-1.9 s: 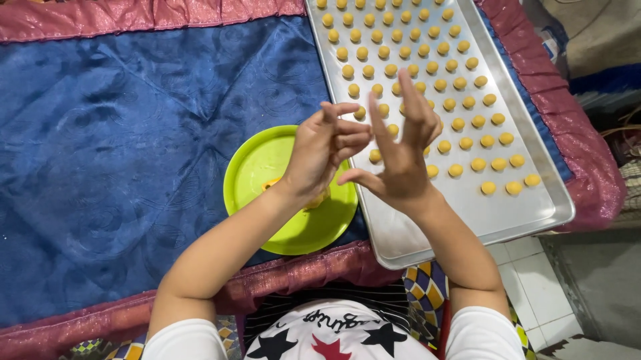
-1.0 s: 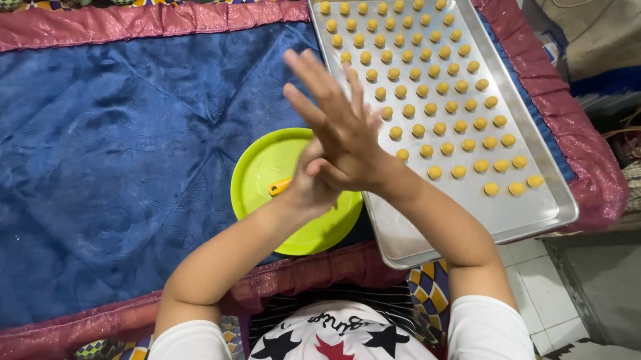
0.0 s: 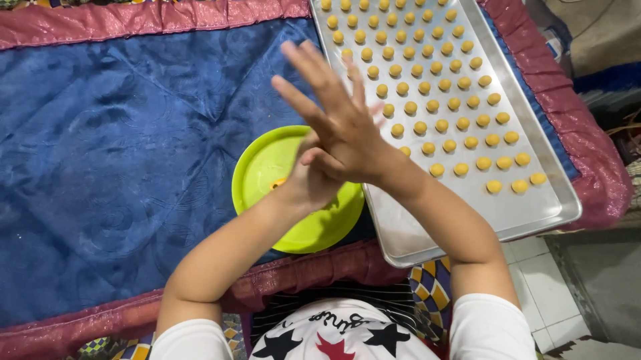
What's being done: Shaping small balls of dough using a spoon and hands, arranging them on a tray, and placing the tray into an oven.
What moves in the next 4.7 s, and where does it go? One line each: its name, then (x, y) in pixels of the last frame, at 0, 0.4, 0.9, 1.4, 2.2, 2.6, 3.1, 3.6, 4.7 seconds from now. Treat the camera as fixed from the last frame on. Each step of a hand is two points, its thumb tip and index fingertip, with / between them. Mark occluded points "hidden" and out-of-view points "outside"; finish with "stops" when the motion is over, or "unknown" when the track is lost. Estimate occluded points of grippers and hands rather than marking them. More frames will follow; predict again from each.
left hand: (333, 125)/(360, 96) (320, 115)/(347, 99) (327, 152)/(360, 128) (351, 164)/(378, 135) (339, 148)/(368, 133) (326, 132)/(355, 124) (315, 126)/(348, 110) (333, 138)/(365, 115) (323, 179)/(373, 132)
right hand: (295, 158)/(266, 104) (309, 187)/(273, 126) (308, 191)/(275, 148) (309, 193)/(280, 147) (302, 175)/(282, 127) (306, 168)/(287, 107) (304, 205)/(266, 154) (309, 220)/(264, 170) (309, 230)/(262, 181)

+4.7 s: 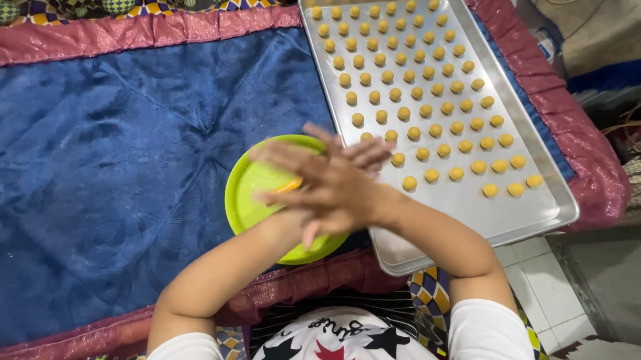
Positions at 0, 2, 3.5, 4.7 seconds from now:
small yellow dough ball: hidden (331, 178) (338, 137) (333, 154)
left hand: (316, 188)/(365, 140) (328, 146)/(355, 133) (336, 135)/(347, 101) (330, 159)/(347, 115)
right hand: (303, 240)/(255, 192) (311, 205)/(277, 143) (322, 145)/(335, 106) (312, 165)/(326, 136)

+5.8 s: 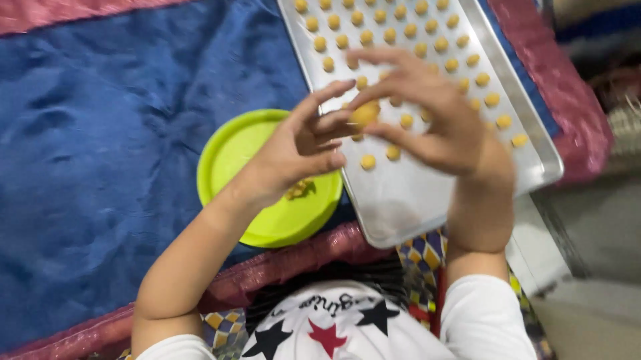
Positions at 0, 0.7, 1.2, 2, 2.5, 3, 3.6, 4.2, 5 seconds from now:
orange plastic measuring spoon: hidden hidden (282, 162) (271, 148) (275, 155) (282, 167) (288, 169) (285, 165) (251, 137)
small yellow dough ball: (365, 113) (447, 159) (443, 166) stops
small yellow dough ball: hidden hidden hidden hidden (304, 134) (303, 151) (307, 155) (304, 153) (263, 117)
rough lump of yellow dough: (297, 189) (297, 189) (297, 189) (285, 192) (272, 182) stops
left hand: (346, 166)/(355, 92) (323, 177)/(337, 129) (270, 175)/(263, 167) (263, 161)/(262, 161) (266, 164)/(268, 162) (273, 173)/(278, 170) (280, 177)/(279, 173) (278, 172)/(279, 169) (247, 148)/(250, 147)
right hand: (368, 136)/(358, 111) (444, 166)/(448, 156) (318, 186)/(311, 165) (304, 181)/(290, 183) (300, 144)/(289, 121) (306, 154)/(289, 143) (304, 155)/(293, 155) (306, 145)/(289, 144) (291, 196)/(283, 186)

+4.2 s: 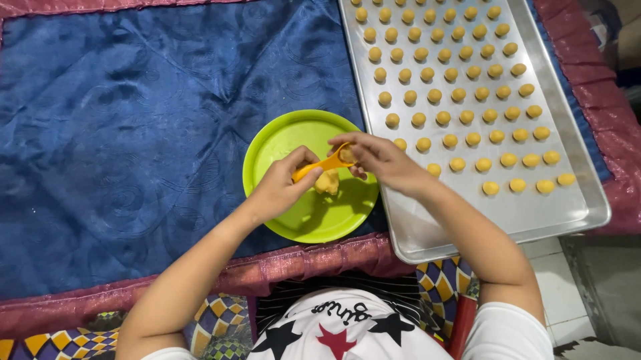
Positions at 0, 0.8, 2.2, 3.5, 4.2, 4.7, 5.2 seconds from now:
orange plastic measuring spoon: (325, 164) (297, 132) (321, 158) (328, 170) (328, 171) (318, 155) (328, 171)
small yellow dough ball: (347, 155) (312, 114) (340, 146) (348, 153) (347, 160) (336, 140) (347, 159)
left hand: (318, 170)/(319, 167) (292, 142)/(295, 141) (315, 164)/(316, 161) (322, 175)/(323, 172) (322, 176)/(322, 174) (312, 164)/(311, 162) (321, 176)/(319, 173)
right hand: (351, 148)/(334, 144) (325, 195)/(319, 183) (350, 151)/(346, 144) (344, 155)/(336, 148) (345, 149)/(339, 146) (346, 163)/(343, 135) (349, 144)/(342, 139)

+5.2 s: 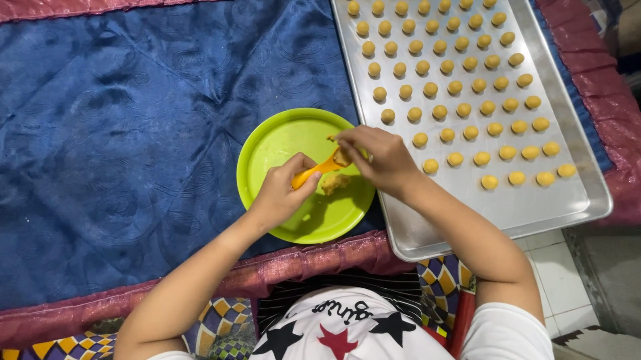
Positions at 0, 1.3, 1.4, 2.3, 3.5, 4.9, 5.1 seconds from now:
orange plastic measuring spoon: (322, 168) (310, 157) (308, 160) hidden (288, 207) stops
small yellow dough ball: (342, 156) (359, 120) (360, 128) (329, 155) hidden (332, 173) hidden
left hand: (316, 173)/(314, 171) (304, 164)/(301, 161) (302, 167)/(296, 162) (315, 102)/(350, 71) (327, 140)/(364, 109) (351, 140)/(357, 118) (360, 172)/(391, 137)
right hand: (343, 141)/(335, 136) (360, 125)/(350, 102) (363, 128)/(352, 108) (333, 151)/(324, 142) (294, 203)/(270, 161) (308, 257)/(265, 223) (318, 224)/(276, 160)

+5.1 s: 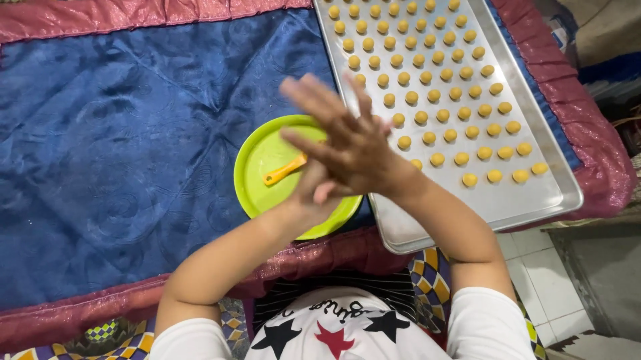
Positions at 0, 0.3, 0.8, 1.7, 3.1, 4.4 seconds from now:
small yellow dough ball: hidden hidden hidden hidden (368, 169) (446, 181)
left hand: (347, 166)/(375, 134) (259, 129)/(282, 109) (390, 121)/(412, 115) (349, 161)/(372, 131) (367, 180)/(377, 157) (334, 152)/(337, 124)
right hand: (309, 211)/(268, 154) (304, 203)/(267, 142) (283, 196)/(266, 157) (314, 194)/(275, 147) (359, 168)/(362, 151) (449, 193)/(445, 176)

